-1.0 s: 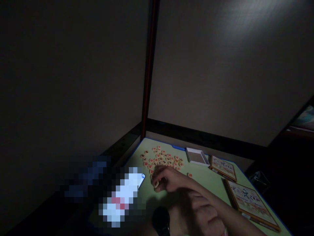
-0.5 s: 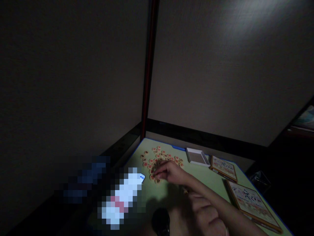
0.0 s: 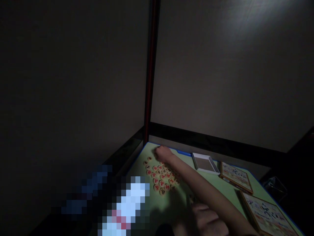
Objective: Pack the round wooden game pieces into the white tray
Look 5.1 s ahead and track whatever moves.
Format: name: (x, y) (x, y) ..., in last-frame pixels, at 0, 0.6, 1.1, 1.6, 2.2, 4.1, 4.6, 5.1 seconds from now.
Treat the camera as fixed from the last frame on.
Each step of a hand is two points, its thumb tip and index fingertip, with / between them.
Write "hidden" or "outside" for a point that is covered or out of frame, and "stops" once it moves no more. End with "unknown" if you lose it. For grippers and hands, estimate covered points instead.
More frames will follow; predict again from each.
left hand: outside/(211, 235) outside unknown
right hand: (157, 156)/(156, 156) (171, 160)/(165, 161) (192, 185)/(186, 186) (188, 185)/(184, 187) (200, 184)/(196, 185) (181, 165)/(176, 165) (180, 166)/(176, 166) (184, 164)/(180, 157)

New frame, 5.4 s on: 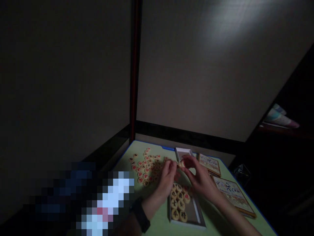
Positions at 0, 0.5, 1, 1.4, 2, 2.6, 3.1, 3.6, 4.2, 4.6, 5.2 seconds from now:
round wooden piece with red character: (181, 165) (188, 171) (189, 180) hidden hidden hidden hidden hidden (194, 198) stops
small round wooden piece with red character: (176, 164) (180, 172) (177, 173) hidden hidden hidden hidden hidden hidden hidden hidden
left hand: (179, 162)/(178, 167) (181, 168)/(180, 171) (178, 164)/(180, 175) (180, 178)/(178, 185) (182, 182)/(180, 187) (183, 183)/(181, 190) (183, 182)/(181, 190) (185, 183)/(183, 191) (166, 169)/(165, 172) (167, 172)/(166, 176) (166, 170)/(165, 173)
right hand: (184, 168)/(183, 159) (190, 176)/(185, 169) (189, 184)/(186, 175) (194, 202)/(186, 195) (194, 200)/(188, 197) (195, 198)/(190, 197) (195, 197)/(190, 198) (200, 198)/(197, 196) (176, 175)/(170, 174) (180, 176)/(173, 175) (180, 176)/(174, 177)

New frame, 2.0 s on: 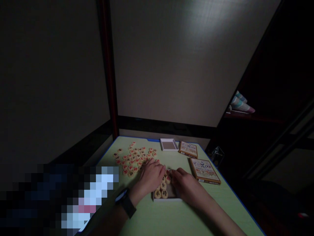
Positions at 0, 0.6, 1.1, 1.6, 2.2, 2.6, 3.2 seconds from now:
left hand: (164, 166)/(163, 172) (165, 168)/(164, 174) (165, 167)/(164, 174) (166, 167)/(165, 174) (150, 159)/(150, 161) stops
right hand: (175, 179)/(170, 178) (175, 178)/(171, 178) (175, 177)/(172, 179) (179, 177)/(177, 176) (160, 162)/(154, 162) (163, 162)/(157, 163) (164, 163)/(159, 164)

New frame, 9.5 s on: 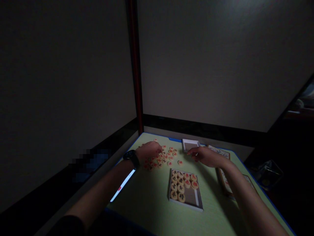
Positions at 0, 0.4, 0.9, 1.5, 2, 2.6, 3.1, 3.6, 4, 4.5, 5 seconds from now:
round wooden game piece: hidden hidden hidden hidden (179, 155) (177, 154) (177, 153) (177, 150) (178, 153) (190, 184) (186, 184)
left hand: (156, 155)/(160, 155) (159, 156)/(161, 155) (157, 159)/(158, 161) (160, 161)/(159, 161) (180, 156)/(181, 156) (176, 156)/(178, 156) (178, 155)/(178, 151) (175, 149)/(175, 149) (176, 148)/(175, 149) (170, 149)/(172, 149) (171, 150)/(173, 151)
right hand: (197, 159)/(186, 157) (195, 159)/(185, 157) (192, 160)/(185, 158) (191, 160)/(185, 157) (176, 154)/(176, 151) (179, 155)/(173, 152) (181, 150)/(175, 147) (179, 152)/(176, 147) (179, 154)/(176, 153) (191, 186)/(188, 183) (192, 195)/(181, 189)

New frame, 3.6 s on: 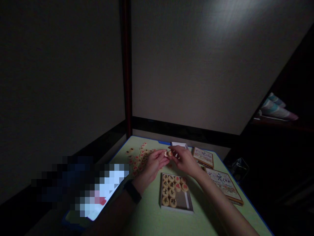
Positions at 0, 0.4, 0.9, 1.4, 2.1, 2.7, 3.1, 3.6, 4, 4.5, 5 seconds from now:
round wooden game piece: (168, 153) (169, 157) (181, 187) (177, 188) (177, 192) (178, 195) stops
left hand: (167, 152)/(166, 152) (167, 152)/(166, 153) (161, 153)/(163, 153) (162, 154)/(164, 155) (163, 155)/(166, 156) (173, 172)/(170, 178) (171, 168)/(168, 175) (185, 192)/(182, 192) (181, 184)/(178, 185) (185, 192)/(180, 193) (184, 190)/(179, 191)
right hand: (170, 156)/(167, 151) (170, 158)/(167, 156) (183, 189)/(179, 187) (183, 198)/(172, 194) (182, 197)/(171, 189) (190, 167)/(184, 169) (183, 161)/(176, 162) (166, 155)/(162, 157) (153, 151)/(149, 152) (148, 155)/(146, 157) (148, 150)/(147, 150)

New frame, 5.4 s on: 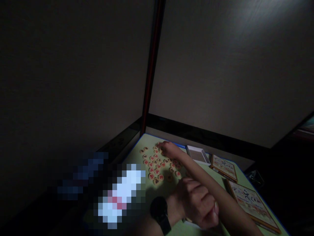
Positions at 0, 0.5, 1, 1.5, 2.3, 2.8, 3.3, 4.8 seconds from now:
round wooden game piece: (160, 147) (170, 152) (208, 209) (210, 217) (208, 211) (207, 207) (217, 197) (204, 183)
left hand: (213, 206)/(206, 206) (208, 197)/(203, 198) (199, 183)/(196, 190) (198, 181)/(193, 188) (200, 184)/(196, 190) (202, 184)/(198, 191) (222, 201)/(217, 199) (209, 185)/(204, 179)
right hand: (164, 152)/(158, 149) (172, 153)/(169, 150) (216, 217)/(209, 213) (225, 215)/(218, 211) (214, 217)/(204, 208) (215, 214)/(208, 204) (220, 202)/(216, 192) (212, 213)/(208, 204)

